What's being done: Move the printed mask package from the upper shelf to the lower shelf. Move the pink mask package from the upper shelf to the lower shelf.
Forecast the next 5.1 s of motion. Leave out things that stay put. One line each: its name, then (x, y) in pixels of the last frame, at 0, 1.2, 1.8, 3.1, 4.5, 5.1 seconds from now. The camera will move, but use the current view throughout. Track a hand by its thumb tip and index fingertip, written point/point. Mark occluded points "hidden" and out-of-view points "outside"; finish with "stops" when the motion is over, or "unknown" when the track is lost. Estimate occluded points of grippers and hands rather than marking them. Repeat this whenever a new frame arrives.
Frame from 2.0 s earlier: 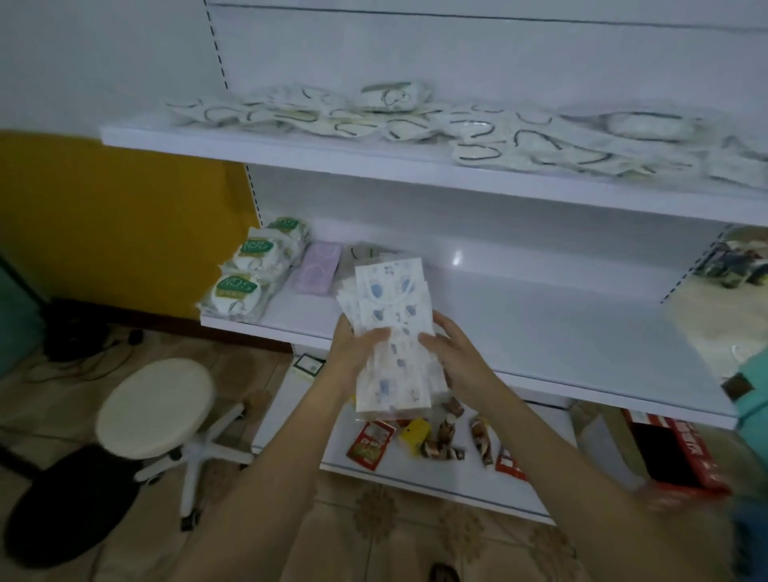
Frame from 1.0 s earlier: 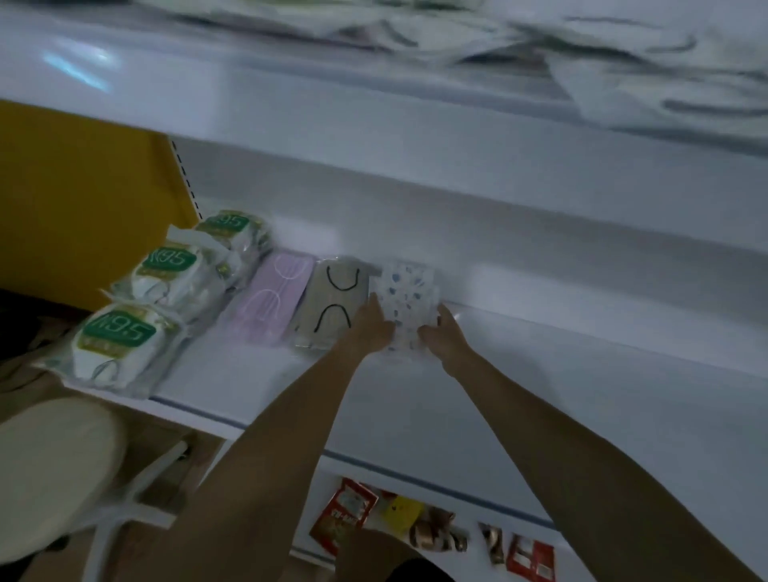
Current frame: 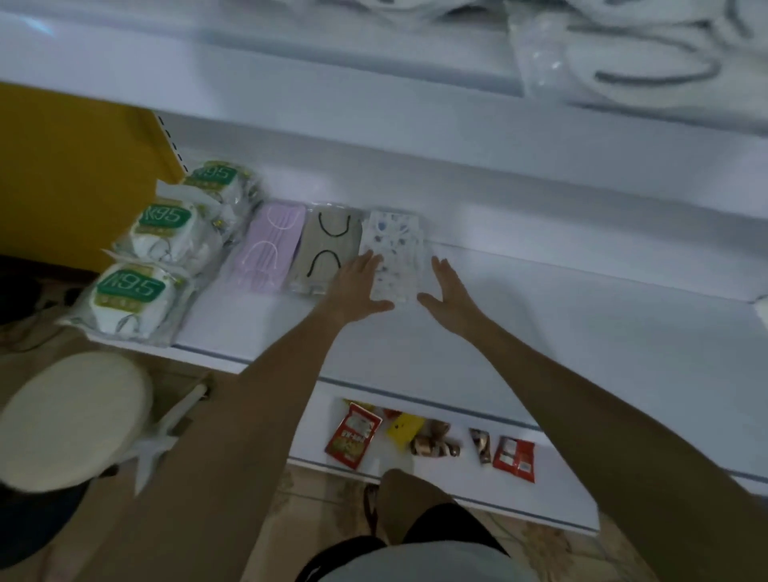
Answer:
left hand: (393, 301)/(375, 250) outside outside outside outside outside
right hand: (418, 291)/(436, 257) outside outside outside outside outside

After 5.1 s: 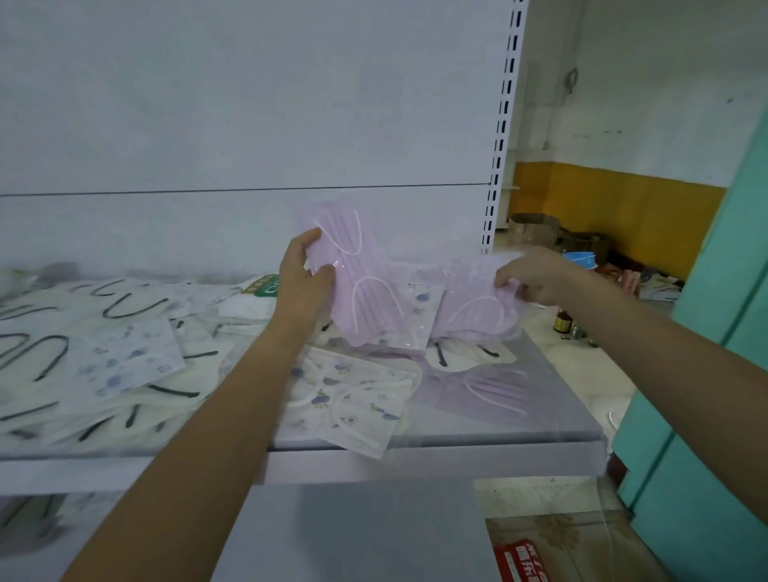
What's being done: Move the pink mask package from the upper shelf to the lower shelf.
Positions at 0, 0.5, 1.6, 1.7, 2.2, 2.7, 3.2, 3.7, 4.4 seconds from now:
pink mask package bunch: (358, 274) (369, 282) (346, 267) (347, 267) (353, 272) (356, 259) (393, 241) (398, 261) (399, 243)
pink mask package: hidden hidden (480, 294) (484, 293) (488, 301) (545, 254) (405, 243) hidden hidden
pink mask package: (480, 390) (480, 390) (480, 390) (480, 390) (480, 390) (480, 390) (480, 390) (576, 398) (654, 354)
left hand: (325, 270)/(320, 232) (339, 274)/(340, 237) (326, 265)/(287, 209) (328, 265)/(292, 209) (332, 267)/(304, 213) (332, 251)/(325, 214) (379, 231)/(353, 198) (384, 249)/(366, 211) (382, 239)/(365, 193)
right hand: (497, 287)/(495, 283) (484, 301)/(482, 299) (480, 302)/(505, 279) (500, 292)/(514, 265) (506, 302)/(508, 280) (574, 252)/(568, 216) (427, 259)/(452, 212) (582, 387)/(549, 316) (666, 315)/(628, 279)

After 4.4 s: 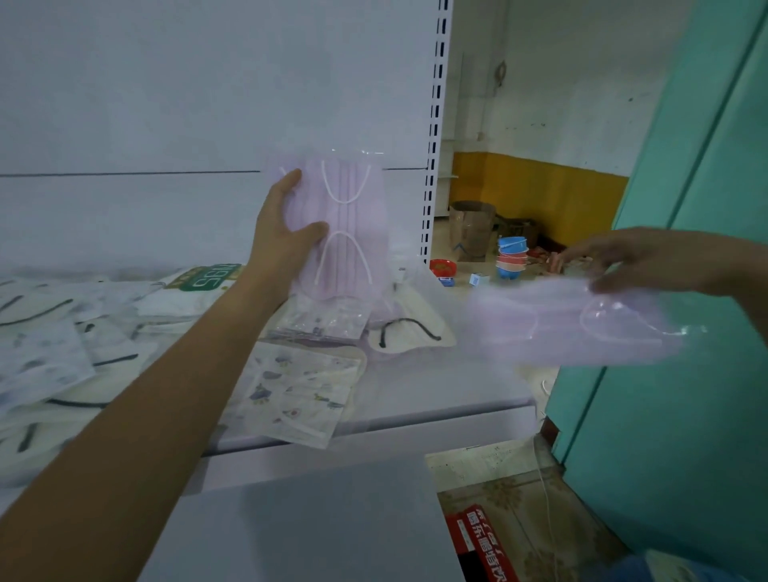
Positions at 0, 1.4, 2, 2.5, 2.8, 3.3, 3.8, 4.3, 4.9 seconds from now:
pink mask package bunch: (338, 228) (239, 237) (234, 232) (243, 236) (241, 239) (272, 240) (241, 246) (261, 248) (303, 246)
pink mask package: hidden (350, 316) (408, 236) (390, 273) (427, 215) hidden hidden hidden hidden
pink mask package: hidden hidden hidden hidden hidden hidden (399, 342) (410, 336) (456, 311)
left hand: (320, 224)/(299, 176) (219, 231)/(191, 192) (213, 228)/(186, 188) (222, 233)/(196, 194) (214, 236)/(205, 195) (257, 233)/(239, 202) (225, 236)/(206, 204) (245, 238)/(228, 207) (290, 233)/(272, 201)
right hand: (583, 287)/(551, 257) (342, 301)/(361, 256) (435, 245)/(416, 201) (416, 277)/(423, 249) (467, 221)/(473, 189) (359, 226)/(380, 202) (366, 265)/(358, 243) (419, 313)/(416, 276) (459, 310)/(448, 274)

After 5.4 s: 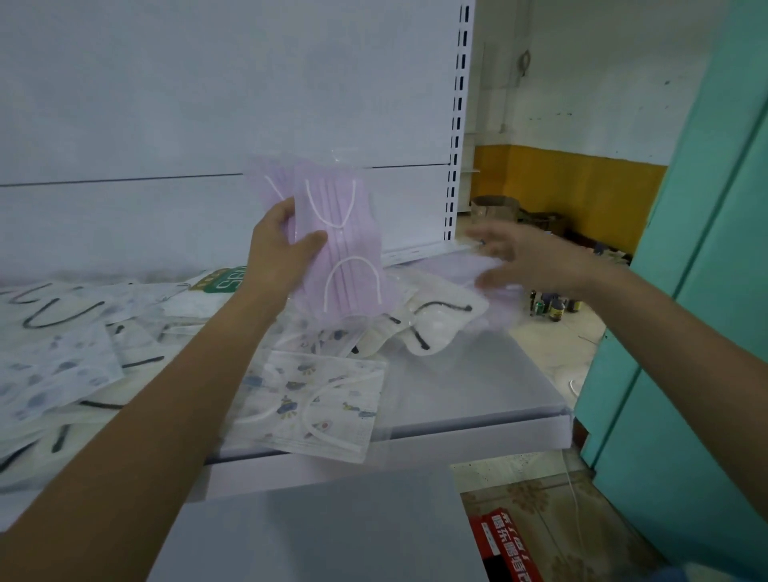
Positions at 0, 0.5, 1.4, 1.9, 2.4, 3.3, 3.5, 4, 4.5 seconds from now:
pink mask package bunch: (331, 240) (304, 231) (258, 225) (317, 241) (306, 245) (312, 250) (308, 250) (320, 237) (316, 218)
pink mask package: (474, 286) (485, 202) (405, 191) hidden hidden hidden hidden hidden hidden
pink mask package: hidden hidden hidden (429, 279) (429, 279) (452, 266) (467, 273) (483, 292) (561, 149)
left hand: (320, 230)/(306, 197) (287, 223)/(272, 190) (232, 211)/(200, 174) (292, 237)/(262, 198) (284, 241)/(256, 201) (288, 244)/(262, 204) (288, 244)/(262, 204) (303, 233)/(283, 190) (292, 218)/(281, 174)
right hand: (475, 286)/(459, 229) (518, 180)/(502, 121) (427, 216)/(453, 168) (428, 223)/(452, 206) (439, 249)/(464, 235) (470, 261)/(476, 253) (493, 255)/(491, 256) (495, 287)/(486, 276) (629, 156)/(619, 109)

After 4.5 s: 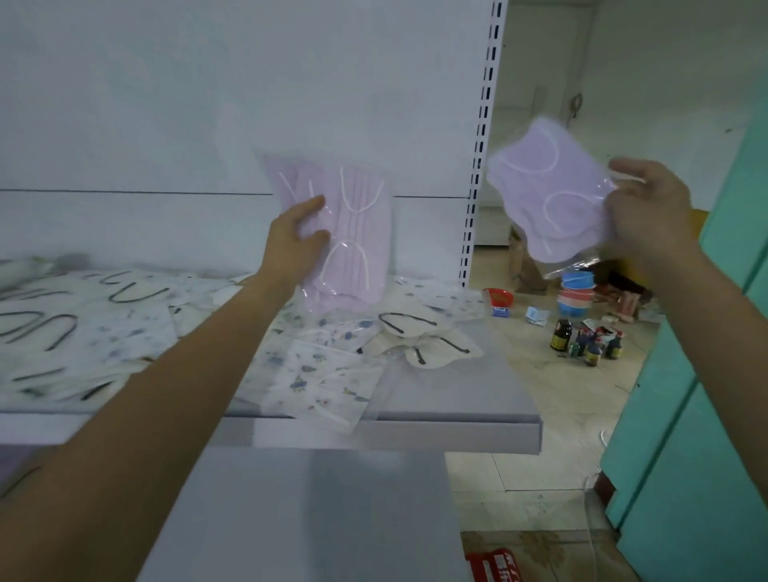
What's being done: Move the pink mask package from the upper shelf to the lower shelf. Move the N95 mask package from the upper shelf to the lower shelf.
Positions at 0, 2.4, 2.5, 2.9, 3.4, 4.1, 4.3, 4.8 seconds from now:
pink mask package bunch: (343, 235) outside outside outside outside stops
right hand: (616, 201)/(609, 161) outside outside outside outside outside outside outside

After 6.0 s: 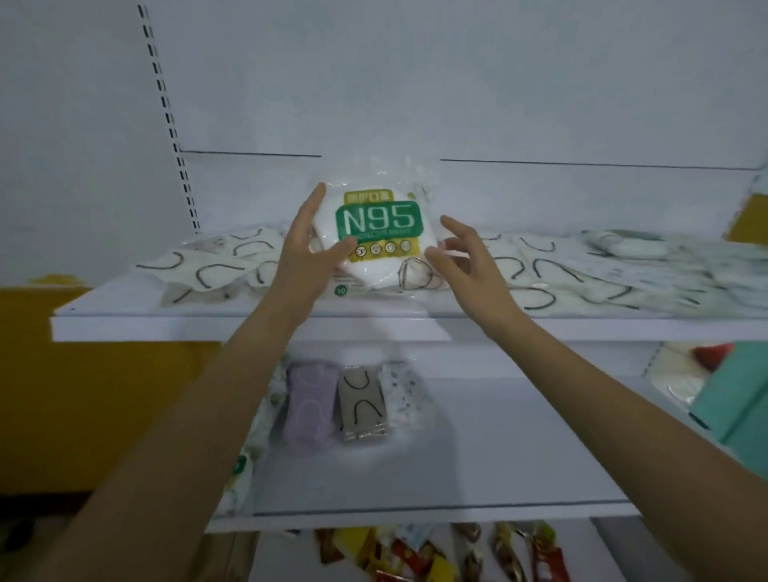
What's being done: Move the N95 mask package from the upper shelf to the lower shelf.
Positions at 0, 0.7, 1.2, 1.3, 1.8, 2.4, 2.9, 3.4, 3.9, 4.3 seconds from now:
N95 mask package: (377, 230) (565, 207) (570, 213) (568, 217) (660, 311) outside (281, 529) (258, 378) (264, 355) (263, 349)
N95 mask package: (628, 245) (628, 245) (651, 209) (688, 184) (591, 300) outside (279, 522) (258, 373) (263, 351) (262, 344)
left hand: (354, 242)/(325, 188) (558, 207)/(546, 170) (566, 217)/(552, 180) (561, 221)/(547, 183) (664, 329)/(617, 289) outside (259, 554)/(244, 532) (234, 389)/(233, 387) (245, 365)/(243, 362) (242, 356)/(236, 352)
right hand: (427, 246)/(438, 215) (680, 222)/(703, 212) (684, 199)/(690, 161) (723, 160)/(735, 116) (660, 239)/(644, 157) outside (306, 539)/(309, 515) (271, 391)/(283, 376) (272, 365)/(287, 357) (272, 355)/(289, 346)

